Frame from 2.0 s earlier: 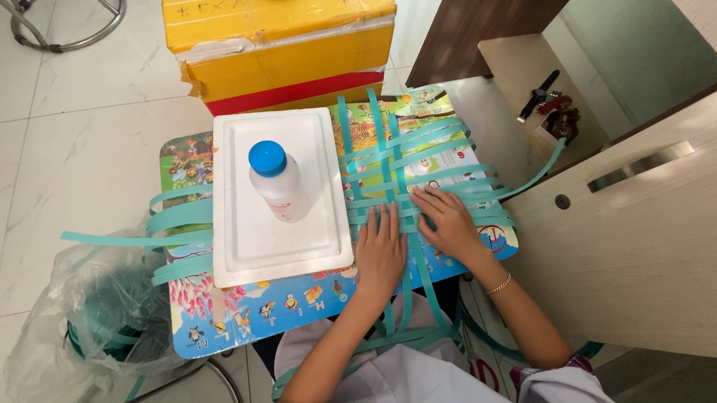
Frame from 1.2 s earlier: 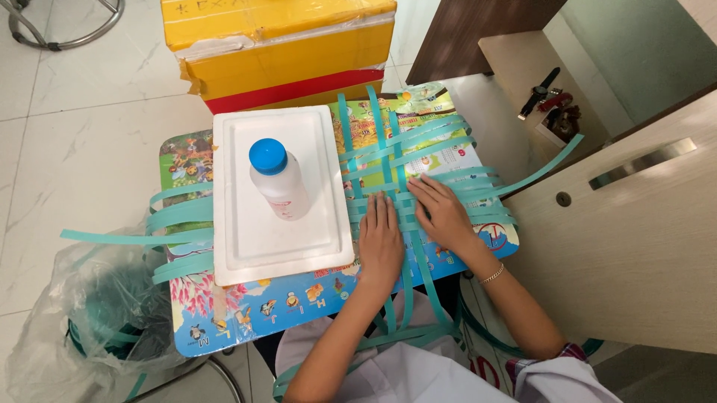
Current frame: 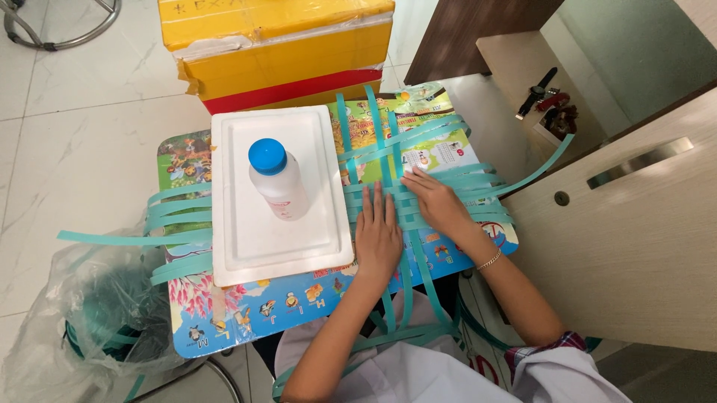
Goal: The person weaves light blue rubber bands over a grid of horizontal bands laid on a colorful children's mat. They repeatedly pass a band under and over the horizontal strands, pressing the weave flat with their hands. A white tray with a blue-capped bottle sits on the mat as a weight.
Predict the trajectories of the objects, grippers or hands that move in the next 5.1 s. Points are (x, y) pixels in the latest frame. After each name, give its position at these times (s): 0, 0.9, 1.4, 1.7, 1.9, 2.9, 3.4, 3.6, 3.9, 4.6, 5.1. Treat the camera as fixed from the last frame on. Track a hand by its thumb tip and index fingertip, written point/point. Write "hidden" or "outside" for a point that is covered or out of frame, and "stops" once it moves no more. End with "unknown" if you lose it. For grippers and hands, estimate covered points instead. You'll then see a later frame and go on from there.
teal plastic weaving strip: (355, 185) (355, 185) (355, 185) (355, 185) (355, 185) (355, 185) (377, 250) (377, 251) (371, 292) (360, 302) (398, 315)
teal plastic cross strip: (409, 134) (409, 134) (409, 134) (409, 134) (409, 134) (428, 164) (413, 159) stops
teal plastic cross strip: (426, 135) (426, 146) (406, 176) (404, 176) (421, 163) stops
left hand: (394, 222)/(389, 195) (394, 221)/(389, 195) (393, 219)/(388, 196) (395, 211)/(389, 188) (393, 208)/(387, 178) (396, 214)/(386, 186) (386, 296)/(389, 266) (382, 306)/(388, 270) (385, 378)/(386, 379) (368, 337)/(366, 320) unknown
right hand: (422, 190)/(399, 180) (413, 168)/(399, 149) (413, 181)/(406, 176) (412, 181)/(405, 174) (413, 173)/(406, 166) (412, 180)/(393, 168) (410, 180)/(398, 168) (410, 181)/(397, 169) (408, 180)/(396, 167) (408, 178)/(401, 165) (421, 272)/(405, 263)

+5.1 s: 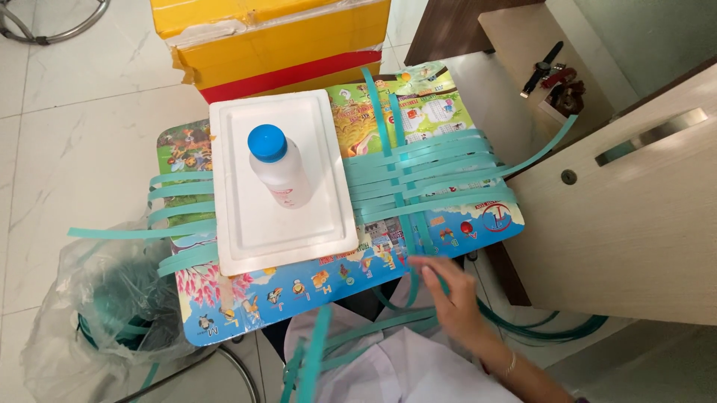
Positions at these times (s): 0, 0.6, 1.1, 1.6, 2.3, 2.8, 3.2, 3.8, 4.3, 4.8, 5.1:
teal plastic weaving strip: (403, 315) (469, 340) (435, 238) (452, 244) (469, 305) hidden hidden hidden hidden hidden hidden
teal plastic cross strip: (409, 209) (409, 209) (409, 209) (409, 209) (409, 209) (409, 209) (409, 209) (442, 210) (482, 225) (414, 258) (384, 279)
right hand: (426, 267)/(408, 258) (458, 259)/(440, 259) (424, 244)/(433, 231) (448, 241)/(445, 236) (453, 222)/(449, 204) (511, 260)/(504, 258) (501, 238)/(526, 222) (514, 212)/(519, 201) (508, 252)/(520, 225) (523, 253)/(503, 255) (448, 287)/(445, 280)

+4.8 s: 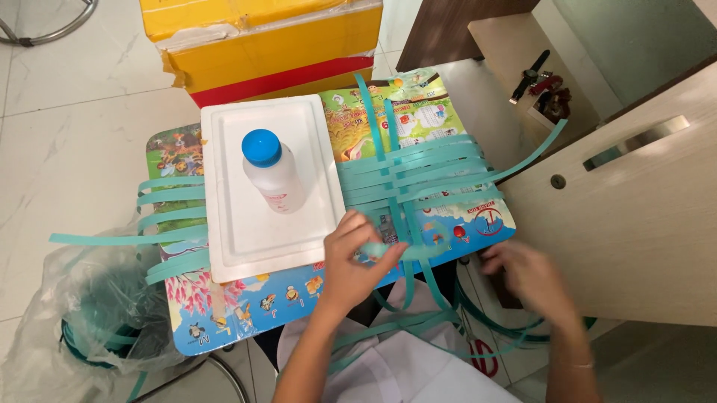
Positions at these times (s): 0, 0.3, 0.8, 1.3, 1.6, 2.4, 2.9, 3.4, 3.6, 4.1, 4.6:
teal plastic weaving strip: hidden hidden hidden hidden hidden hidden hidden hidden hidden (431, 244) (457, 282)
teal plastic lengthwise strip: (418, 241) (419, 243) (440, 243) (433, 244) (452, 240) (445, 229) (409, 234) (409, 233) (409, 234) (408, 245) (408, 245)
teal plastic cross strip: (403, 253) (374, 276) (395, 279) (417, 261) (431, 205) (420, 211) (420, 211) (420, 211) (420, 211) (420, 211) (427, 208)
left hand: (410, 245)/(380, 254) (365, 259)/(343, 277) (373, 258)/(358, 274) (421, 255)/(403, 259) (422, 248)/(408, 211) (405, 239)/(396, 217) (372, 242)/(372, 210) (376, 225)/(378, 195) (382, 216)/(380, 182) (375, 213)/(384, 182) (395, 220)/(411, 211)
right hand: (509, 252)/(490, 254) (437, 286)/(434, 279) (456, 268)/(449, 265) (444, 268)/(430, 250) (471, 248)/(471, 251) (444, 242)/(453, 227) (409, 248)/(413, 226) (408, 250)/(412, 224) (409, 250)/(412, 224) (420, 249)/(426, 234) (451, 250)/(444, 240)

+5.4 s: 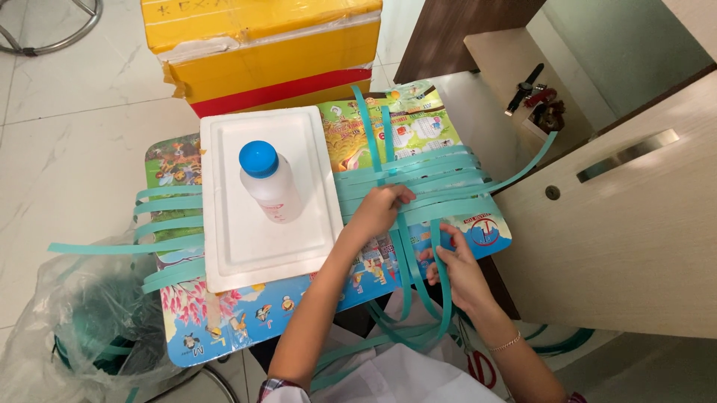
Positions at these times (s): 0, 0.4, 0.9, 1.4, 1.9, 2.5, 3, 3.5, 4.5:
teal plastic weaving strip: (445, 285) (446, 285) (446, 282) (422, 229) (423, 233) (420, 245) (419, 249) (421, 244) (411, 239)
left hand: (393, 203)/(411, 198) (410, 201)/(420, 200) (416, 205)/(421, 200) (397, 154)/(399, 148) (399, 193)/(403, 180) (410, 197)/(418, 190) (419, 185)/(424, 181) (414, 178)/(422, 159) (410, 170)/(414, 162)
right hand: (439, 248)/(437, 227) (436, 244)/(431, 223) (432, 239)/(427, 222) (429, 204)/(426, 196) (424, 191)/(422, 187) (460, 186)/(443, 197) (467, 188)/(449, 201) (422, 195)/(421, 189) (421, 182)/(422, 170)

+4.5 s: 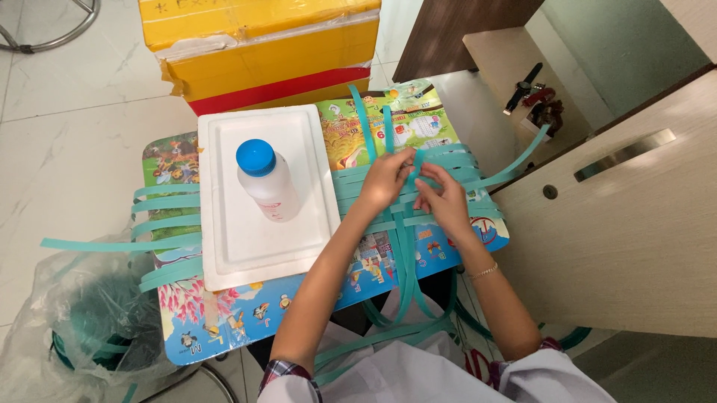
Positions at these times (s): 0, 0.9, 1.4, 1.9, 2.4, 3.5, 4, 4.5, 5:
teal plastic weaving strip: (410, 237) (411, 237) (413, 242) (425, 238) (420, 236) (421, 238) (426, 239) (391, 239) (391, 238)
teal plastic cross strip: (431, 151) (431, 151) (431, 151) (431, 151) (431, 151) (431, 148) (407, 148) (398, 147) (397, 148)
left hand: (409, 168)/(413, 161) (396, 182)/(406, 178) (410, 183)/(419, 178) (416, 180)/(424, 177) (417, 170)/(423, 152) (420, 157)/(424, 150) (392, 166)/(386, 155) (415, 176)/(416, 168) (407, 177)/(398, 173)
right hand: (421, 180)/(422, 169) (423, 181)/(425, 176) (440, 180)/(438, 181) (437, 184)/(433, 188) (420, 182)/(420, 184) (419, 170)/(418, 170) (418, 168)/(415, 157) (423, 138)/(421, 139) (428, 147)/(419, 136)

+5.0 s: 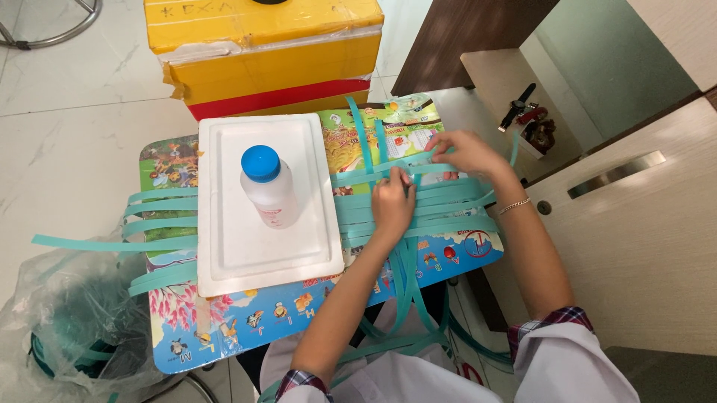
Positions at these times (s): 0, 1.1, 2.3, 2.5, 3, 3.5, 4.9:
teal plastic weaving strip: (411, 246) (422, 220) (421, 207) stops
teal plastic cross strip: (406, 160) (405, 157) (405, 157) (400, 160) (395, 166) (397, 177) (416, 167)
teal plastic cross strip: (426, 169) (412, 165) (412, 165) (400, 170) (395, 174) (397, 185) (421, 174)
left hand: (413, 188)/(405, 184) (417, 287)/(415, 258) (403, 267)/(400, 256) (436, 263)/(435, 235) (431, 256)/(418, 220) (406, 230)/(397, 199) (386, 254)/(386, 226)
right hand: (435, 160)/(426, 149) (374, 104)/(377, 104) (426, 222)/(428, 227) (410, 164)/(409, 162) (398, 159)/(402, 159) (404, 173)/(407, 173) (421, 235)/(414, 216)

